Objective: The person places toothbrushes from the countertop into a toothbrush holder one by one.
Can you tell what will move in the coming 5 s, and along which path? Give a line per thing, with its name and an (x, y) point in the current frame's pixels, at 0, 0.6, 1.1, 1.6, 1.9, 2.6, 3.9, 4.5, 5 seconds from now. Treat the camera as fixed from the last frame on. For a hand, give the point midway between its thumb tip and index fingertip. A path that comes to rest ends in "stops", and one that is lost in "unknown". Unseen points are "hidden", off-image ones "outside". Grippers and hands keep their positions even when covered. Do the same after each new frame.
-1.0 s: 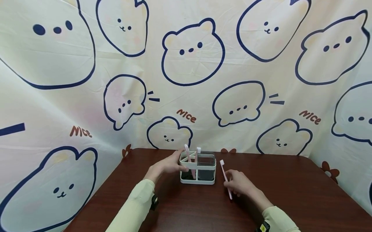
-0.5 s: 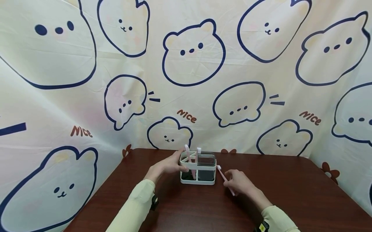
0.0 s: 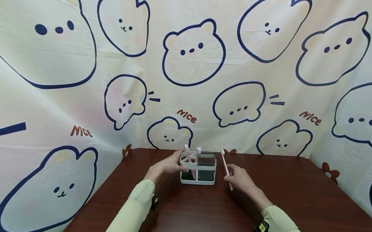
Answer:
pink toothbrush: (227, 170) (227, 163) (226, 161) (225, 155) (224, 152) (217, 147) (207, 141) (202, 145) (199, 149)
right hand: (223, 172) (222, 167) (221, 165) (220, 159) (219, 156) (212, 152) (201, 146) (196, 149) (193, 152)

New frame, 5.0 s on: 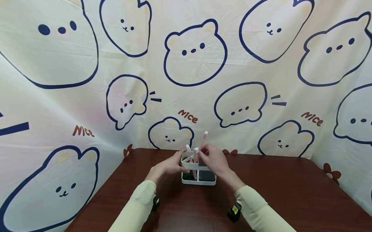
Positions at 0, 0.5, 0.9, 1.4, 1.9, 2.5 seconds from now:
pink toothbrush: (201, 149) (197, 154) (199, 154) (197, 157) stops

